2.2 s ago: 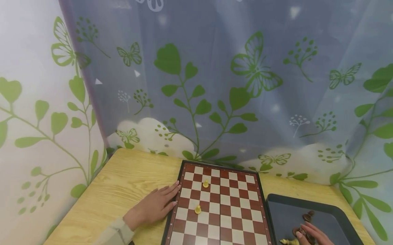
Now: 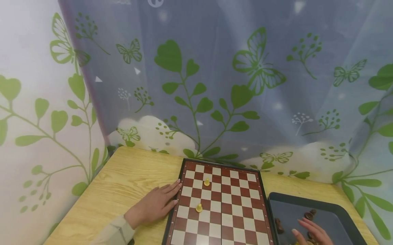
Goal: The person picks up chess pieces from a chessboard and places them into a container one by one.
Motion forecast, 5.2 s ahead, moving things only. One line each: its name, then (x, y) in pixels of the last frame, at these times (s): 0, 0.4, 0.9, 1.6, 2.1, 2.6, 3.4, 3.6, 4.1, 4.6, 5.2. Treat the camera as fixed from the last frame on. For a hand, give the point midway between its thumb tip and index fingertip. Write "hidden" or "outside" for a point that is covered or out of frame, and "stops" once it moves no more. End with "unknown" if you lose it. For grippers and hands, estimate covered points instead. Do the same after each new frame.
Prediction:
light yellow chess pawn: (199, 208) (199, 208) (199, 208) (199, 208) (199, 208) (198, 207) (196, 214) (197, 214) (199, 208) (210, 203) (229, 207)
right hand: (293, 217) (272, 216) (238, 212) (207, 214) (200, 208) (196, 204) (194, 208) (195, 209) (199, 204) (209, 201) (228, 205)

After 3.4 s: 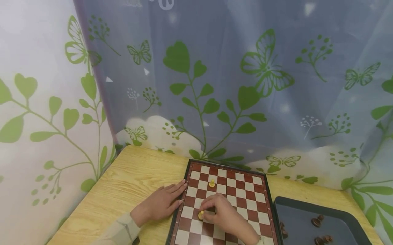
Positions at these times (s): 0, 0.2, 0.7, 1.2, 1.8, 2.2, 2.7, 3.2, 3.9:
light yellow chess pawn: (201, 215) (202, 215) (204, 209) (215, 204) (234, 209) (252, 216) (273, 221) (300, 222) (327, 224)
right hand: (199, 209) (200, 209) (203, 205) (214, 202) (233, 206) (250, 212) (270, 216) (296, 212) (324, 214)

